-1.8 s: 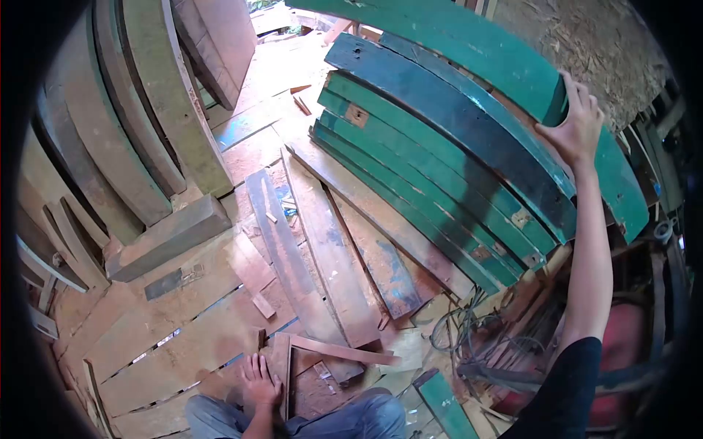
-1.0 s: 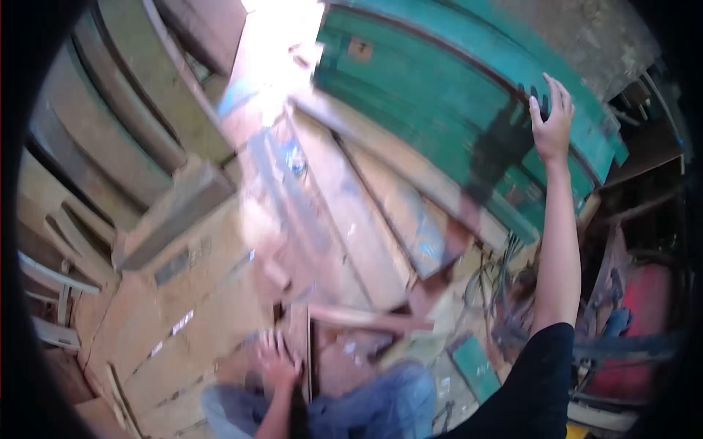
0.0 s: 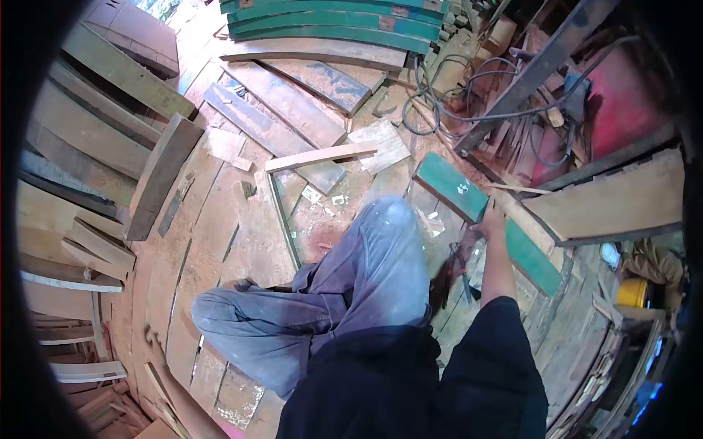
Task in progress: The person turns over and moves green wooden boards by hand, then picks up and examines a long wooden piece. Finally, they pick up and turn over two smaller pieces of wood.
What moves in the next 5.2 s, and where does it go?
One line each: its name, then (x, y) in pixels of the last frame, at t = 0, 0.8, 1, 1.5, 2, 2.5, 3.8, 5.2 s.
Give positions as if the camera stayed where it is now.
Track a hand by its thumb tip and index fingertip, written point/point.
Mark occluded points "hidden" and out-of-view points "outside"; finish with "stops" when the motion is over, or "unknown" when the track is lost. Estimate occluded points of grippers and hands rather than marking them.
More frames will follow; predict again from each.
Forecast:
green wooden board with a bare brown side: (489, 219) (513, 62) (475, 36) (187, 108) (184, 135) (176, 134) (183, 102) (187, 95)
left hand: (153, 331)/(147, 323) (148, 314)/(146, 304) (151, 302)/(150, 291) (202, 256)/(175, 242) (232, 251)/(212, 227) (227, 249)/(207, 224) (226, 249)/(213, 227) (224, 249)/(222, 236)
right hand: (475, 227)/(494, 197) (494, 121)/(531, 71) (469, 28)/outside (157, 70)/(186, 41) (145, 72)/(178, 47) (142, 79)/(175, 50) (147, 140)/(183, 50) (144, 143)/(162, 88)

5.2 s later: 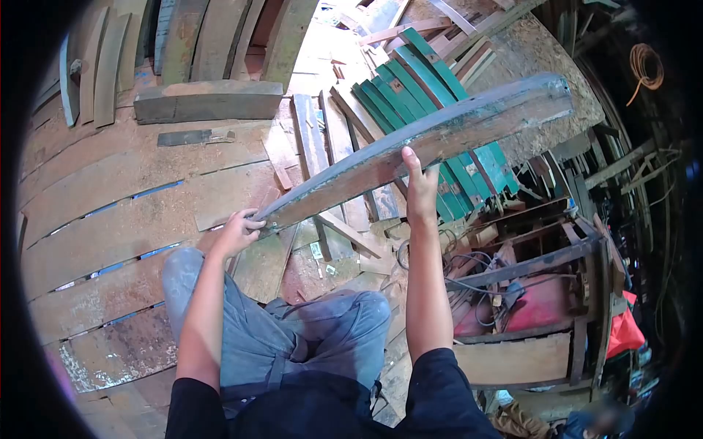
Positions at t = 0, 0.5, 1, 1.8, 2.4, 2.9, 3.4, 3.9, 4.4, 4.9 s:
green wooden board with a bare brown side: (412, 150) (418, 148) (427, 147) (458, 136) (468, 95) (422, 108) (405, 111) (268, 66) (225, 46) (244, 43)
left hand: (258, 236)/(265, 224) (256, 234)/(264, 226) (255, 233)/(258, 226) (364, 198)/(351, 123) (445, 88)/(460, 2) (443, 93)/(436, 9) (434, 66)/(415, 10) outside (162, 6)/outside outside
right hand: (403, 151)/(421, 135) (436, 144)/(416, 145) (437, 146)/(425, 137) (373, 170)/(425, 150) (400, 185)/(428, 152) (373, 194)/(398, 152) (365, 186)/(372, 153) (292, 203)/(314, 167) (274, 194)/(297, 161) (287, 198)/(318, 156)

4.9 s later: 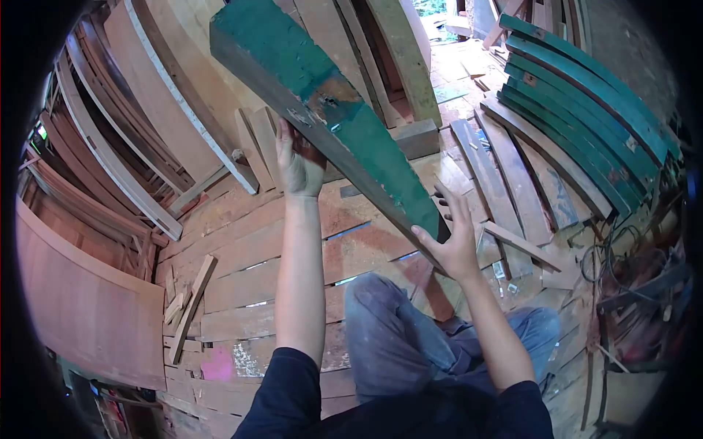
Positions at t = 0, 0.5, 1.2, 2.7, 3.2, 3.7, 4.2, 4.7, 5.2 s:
green wooden board with a bare brown side: (335, 132) (350, 133) (339, 202) (381, 209) (381, 209) (374, 217) (369, 227) (355, 195) (336, 176)
left hand: (279, 124)/(289, 103) (286, 115)/(276, 88) (244, 138)/(247, 131) (259, 135)/(261, 135) (259, 137)/(262, 137) (248, 152)/(248, 148) (230, 168)/(227, 142) (245, 148)/(249, 112) (275, 137)/(277, 97)
right hand: (418, 227)/(438, 187) (436, 222)/(441, 207) (515, 274)/(508, 273) (463, 257)/(465, 258) (468, 256)/(467, 256) (459, 270)/(462, 270) (451, 292)/(462, 288) (444, 295)/(463, 271) (449, 294)/(463, 275)

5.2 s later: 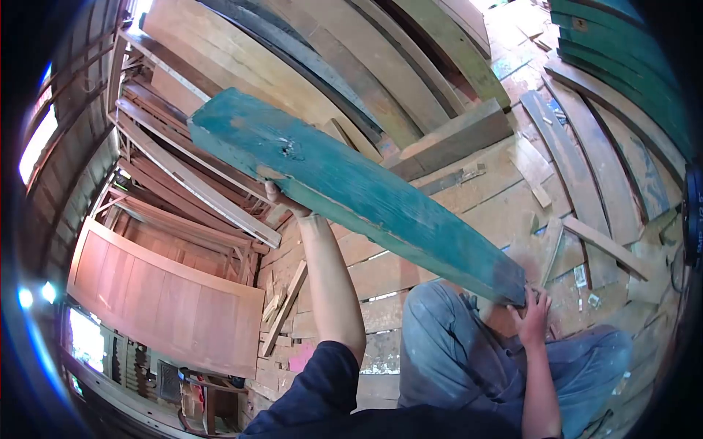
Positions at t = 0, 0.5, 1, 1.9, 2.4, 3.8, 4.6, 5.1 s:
green wooden board with a bare brown side: (351, 198) (374, 180) (463, 89) hidden hidden hidden hidden hidden
left hand: (265, 183)/(276, 138) (264, 172)/(282, 135) (412, 72)/(283, 11) (545, 297)/(541, 265) (548, 216)/(543, 198) (556, 219)/(548, 209) (465, 226)/(460, 201) (403, 256)/(402, 229)
right hand: (512, 310)/(529, 287) (425, 300)/(466, 237) (512, 268)/(589, 231) unknown

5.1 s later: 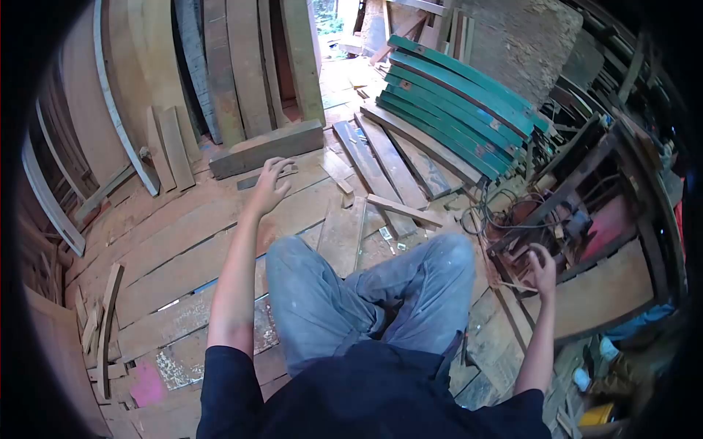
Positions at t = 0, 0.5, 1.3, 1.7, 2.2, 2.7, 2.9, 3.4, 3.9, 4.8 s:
narrow bare wooden stick: (405, 211) (405, 211) (405, 211) (405, 211) (405, 211) (405, 211) (405, 211) (400, 211) (454, 217) outside
left hand: (289, 182)/(291, 162) (304, 177)/(311, 165) (289, 151)/(297, 141) (311, 166)/(320, 160) (319, 186)/(325, 182) (342, 180)/(347, 178) (341, 185)/(349, 183) (405, 153)/(409, 153) (198, 132)/(201, 134) (129, 108)/(138, 125)
right hand: (532, 253)/(531, 246) (521, 246)/(504, 231) (548, 282)/(536, 266) (534, 259)/(521, 241) (527, 256)/(515, 232) (446, 278)/(439, 271) (442, 258)/(440, 250) (428, 228)/(429, 219) (486, 260)/(490, 266) (438, 11)/(441, 16)

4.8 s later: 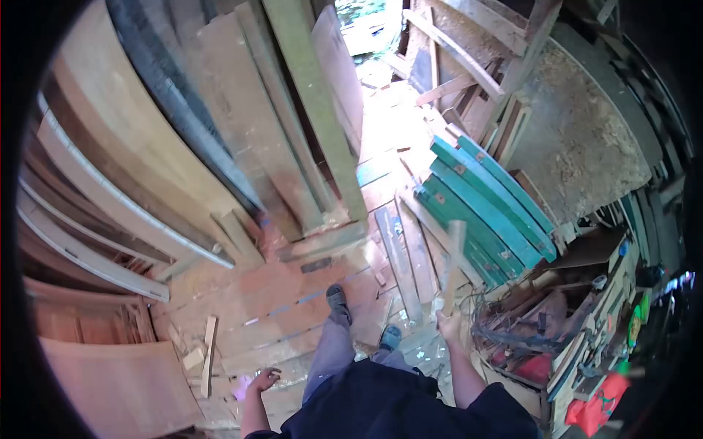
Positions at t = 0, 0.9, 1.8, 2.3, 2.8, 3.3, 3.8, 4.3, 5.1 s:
narrow bare wooden stick: (453, 274) (363, 158) (383, 162) (396, 162) (384, 149) (367, 149) (367, 134) (379, 99) (385, 100)
left hand: (280, 377)/(281, 371) (373, 168)/(370, 171) (392, 164)/(389, 162) (399, 161)/(397, 160) (389, 152)/(385, 153) (374, 155)/(371, 157) (374, 139)/(371, 140) (387, 101)/(384, 102) (391, 101)/(391, 102)
right hand: (438, 311)/(439, 313) (365, 207)/(370, 201) (459, 228)/(459, 232) (456, 215)/(455, 217) (457, 148)/(462, 141) (450, 154)/(458, 149) (451, 153)/(458, 148) (451, 150)/(459, 149) (413, 128)/(416, 128)

